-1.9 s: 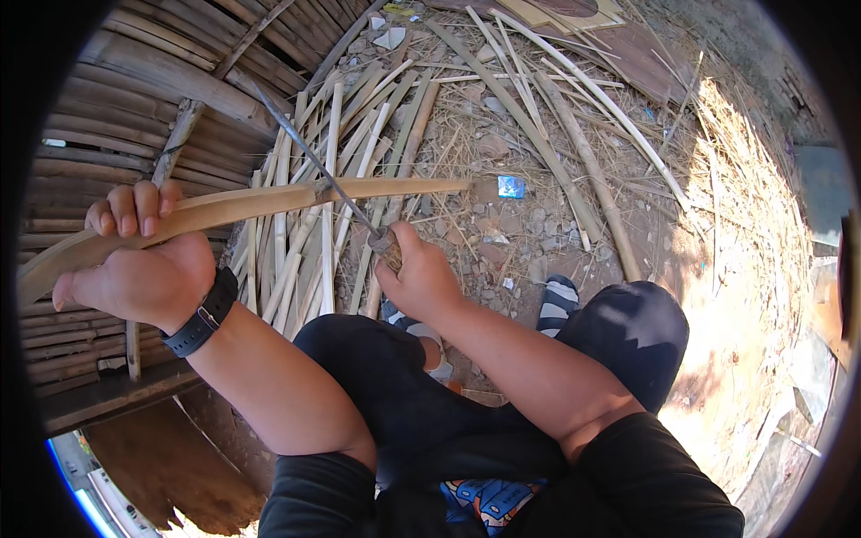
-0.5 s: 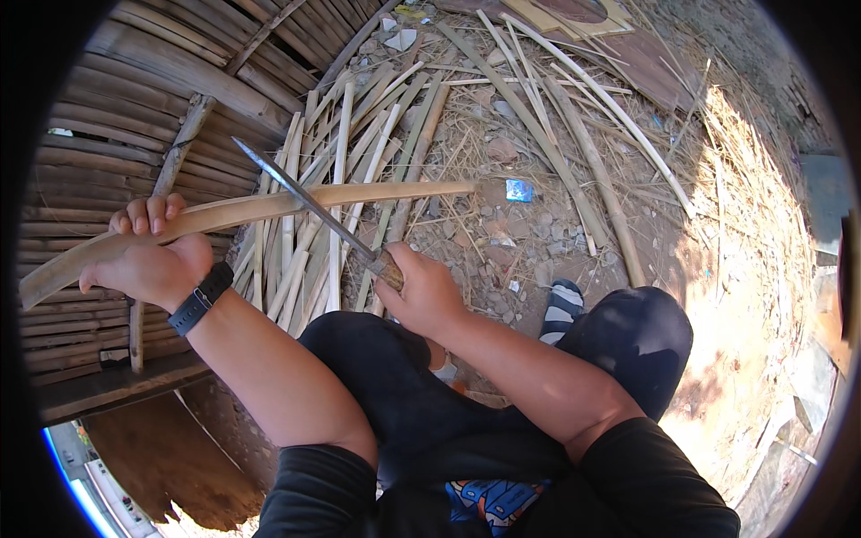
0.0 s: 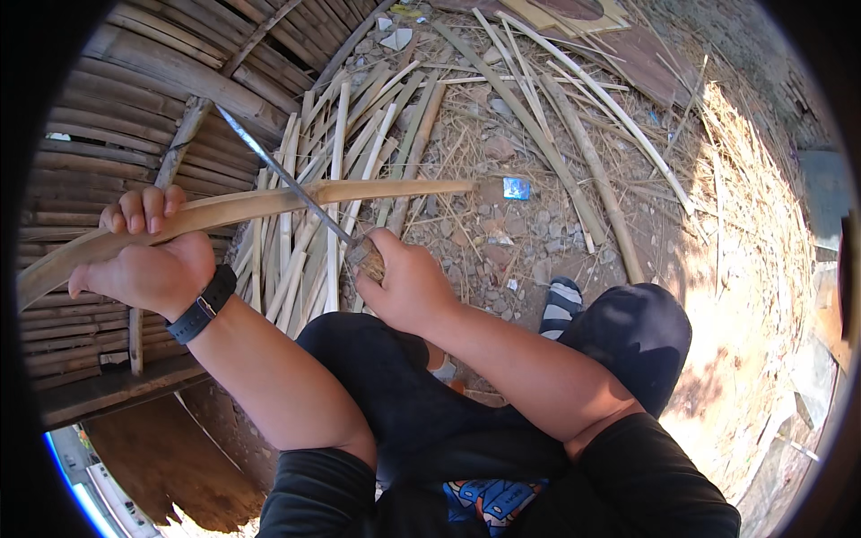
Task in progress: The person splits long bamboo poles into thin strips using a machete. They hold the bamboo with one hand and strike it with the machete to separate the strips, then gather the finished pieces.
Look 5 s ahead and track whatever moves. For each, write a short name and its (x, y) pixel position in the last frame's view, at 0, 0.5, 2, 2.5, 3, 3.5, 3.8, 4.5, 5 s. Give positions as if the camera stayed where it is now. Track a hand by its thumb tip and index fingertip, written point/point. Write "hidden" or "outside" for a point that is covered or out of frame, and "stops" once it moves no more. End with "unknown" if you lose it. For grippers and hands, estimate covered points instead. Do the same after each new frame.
machete with wooden handle: (309, 203) (343, 187) (394, 182) (373, 189) (358, 196) (450, 201) (443, 199) (387, 201) (429, 216)
long flat bamboo strip: (231, 207) (246, 205) (258, 189) (250, 201) (248, 202) (257, 193) (249, 199) (228, 226) (225, 220)
left hand: (73, 299)/(121, 222) (69, 301)/(116, 223) (65, 252)/(119, 189) (76, 300)/(119, 222) (81, 299)/(120, 226) (70, 285)/(120, 215) (77, 284)/(123, 225) (58, 274)/(89, 254) (68, 252)/(93, 245)
right hand: (363, 275)/(372, 243) (388, 260)/(401, 230) (403, 259)/(415, 238) (398, 267)/(409, 242) (394, 271)/(407, 242) (441, 261)/(454, 254) (443, 255)/(453, 242) (410, 269)/(422, 247) (428, 273)/(443, 259)

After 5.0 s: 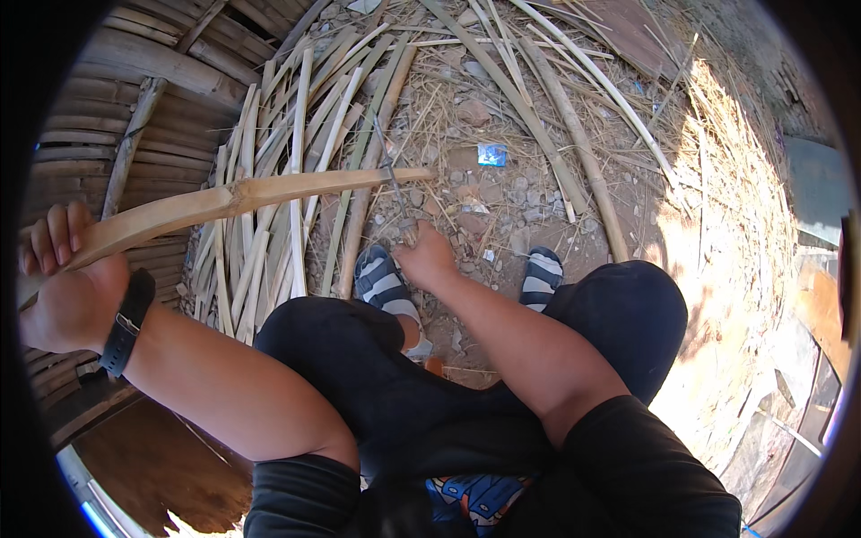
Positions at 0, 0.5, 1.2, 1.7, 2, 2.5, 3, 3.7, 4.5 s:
machete with wooden handle: (396, 187) (390, 176) (280, 51) outside outside (780, 76) (480, 8) (531, 15) (385, 131)
long flat bamboo strip: (168, 214) (164, 220) (121, 202) outside outside (408, 3) (356, 85) (369, 91) (322, 112)
right hand: (396, 248)/(412, 233) (402, 237)/(415, 224) (282, 167)/(300, 139) (385, 7)/(409, 7) outside (706, 67)/(706, 77) (545, 109)/(557, 75) (583, 103)/(586, 74) (532, 134)/(535, 94)

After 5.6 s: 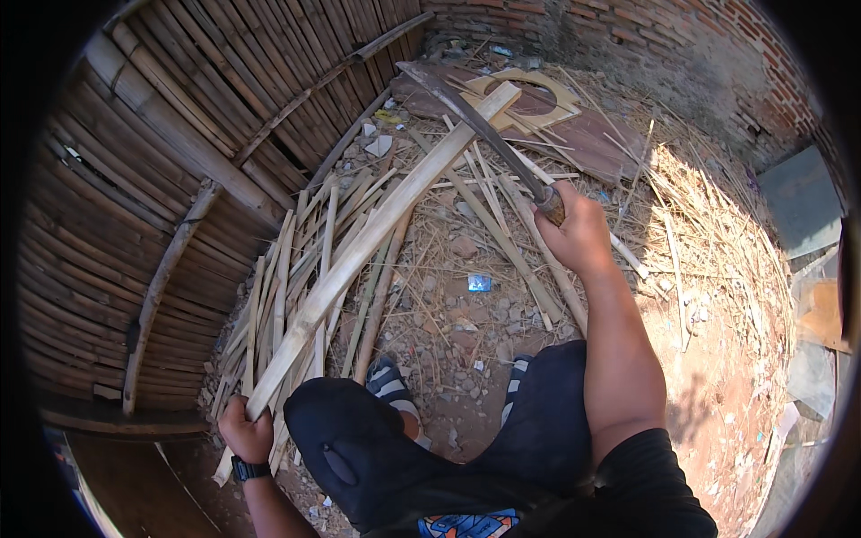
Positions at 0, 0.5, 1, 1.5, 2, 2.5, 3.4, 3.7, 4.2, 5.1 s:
machete with wooden handle: (494, 140) (382, 275) (373, 308) (465, 185) (496, 166) (383, 300) (376, 313) (369, 307) (391, 290) (396, 269)
long flat bamboo strip: (352, 261) (341, 253) (366, 269) (352, 262) (363, 282) (344, 347) (350, 356) (338, 357) (357, 358) (356, 347)
left hand: (258, 405)/(250, 407) (254, 404)/(247, 405) (264, 398)/(255, 395) (271, 375)/(259, 372) (279, 392)/(263, 396) (312, 476)/(304, 489) (317, 467)/(302, 483) (302, 463)/(284, 480) (305, 450)/(284, 465) (310, 444)/(288, 461)
right hand: (535, 214)/(543, 193) (478, 275)/(482, 251) (464, 296)/(465, 275) (488, 247)/(492, 228) (507, 233)/(511, 214) (466, 310)/(458, 291) (446, 332)/(441, 315) (448, 326)/(440, 303) (457, 324)/(452, 302) (463, 307)/(457, 288)

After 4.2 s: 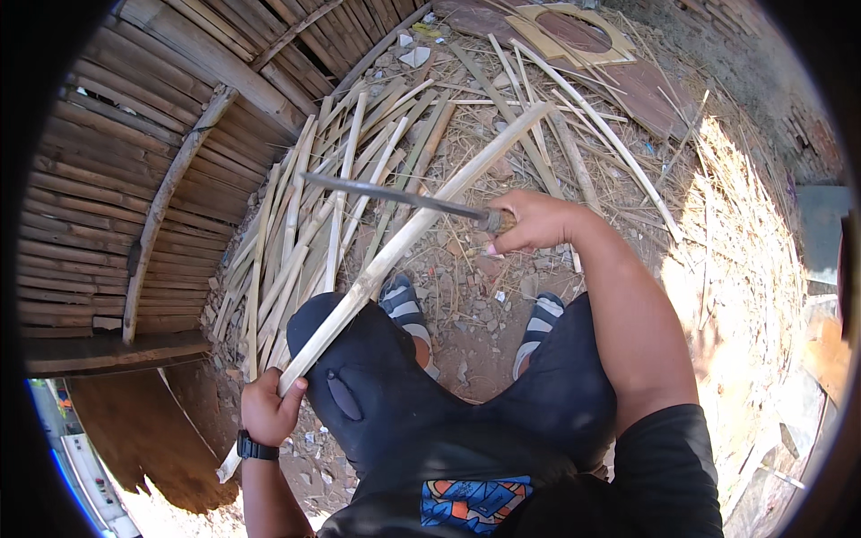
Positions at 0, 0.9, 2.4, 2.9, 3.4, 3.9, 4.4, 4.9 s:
machete with wooden handle: (420, 200) (427, 178) (461, 133) (478, 137) (487, 123) (479, 121) (435, 168) (400, 231)
long flat bamboo strip: (373, 276) (372, 263) (373, 256) (368, 250) (376, 258) (374, 253) (367, 252) (364, 258)
right hand: (491, 247)/(487, 222) (500, 229)/(494, 207) (517, 194)/(511, 161) (533, 198)/(528, 174) (534, 194)/(532, 169) (539, 187)/(536, 157) (511, 212)/(508, 189) (491, 247)/(481, 215)

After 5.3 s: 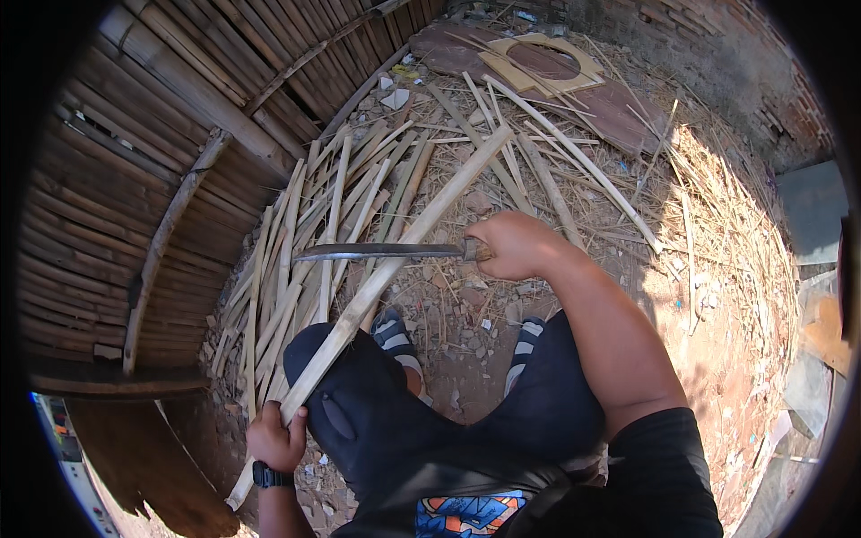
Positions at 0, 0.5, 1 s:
machete with wooden handle: (408, 250) (470, 170) (656, 145)
long flat bamboo strip: (361, 304) (360, 293) (313, 237)
left hand: (303, 408)/(281, 420) (301, 409)/(280, 419) (269, 324)/(245, 343)
right hand: (486, 259)/(479, 235) (516, 220)/(514, 207) (617, 164)/(621, 171)

